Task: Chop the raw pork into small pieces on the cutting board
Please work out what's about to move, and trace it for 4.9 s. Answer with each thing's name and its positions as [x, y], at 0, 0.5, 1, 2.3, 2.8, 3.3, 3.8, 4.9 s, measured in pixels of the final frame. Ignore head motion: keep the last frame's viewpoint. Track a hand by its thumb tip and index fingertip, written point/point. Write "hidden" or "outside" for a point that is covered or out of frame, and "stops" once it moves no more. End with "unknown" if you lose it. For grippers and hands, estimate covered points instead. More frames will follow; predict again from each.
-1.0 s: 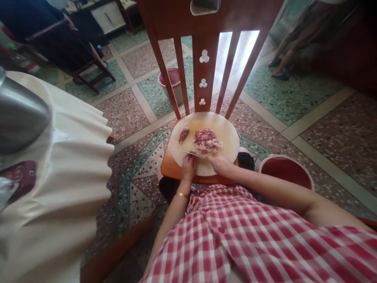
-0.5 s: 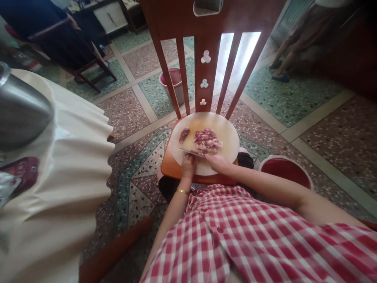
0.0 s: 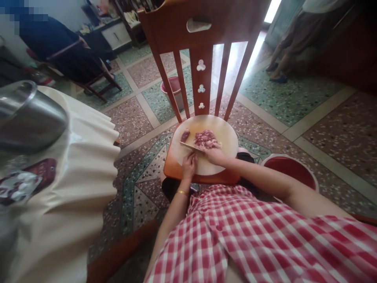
kitchen cleaver: [193, 147] [194, 152] [197, 150] hidden [193, 155] [198, 154] hidden [190, 156]
right hand: [207, 155]/[202, 150] [206, 157]/[204, 156] [215, 159]/[211, 157] unknown

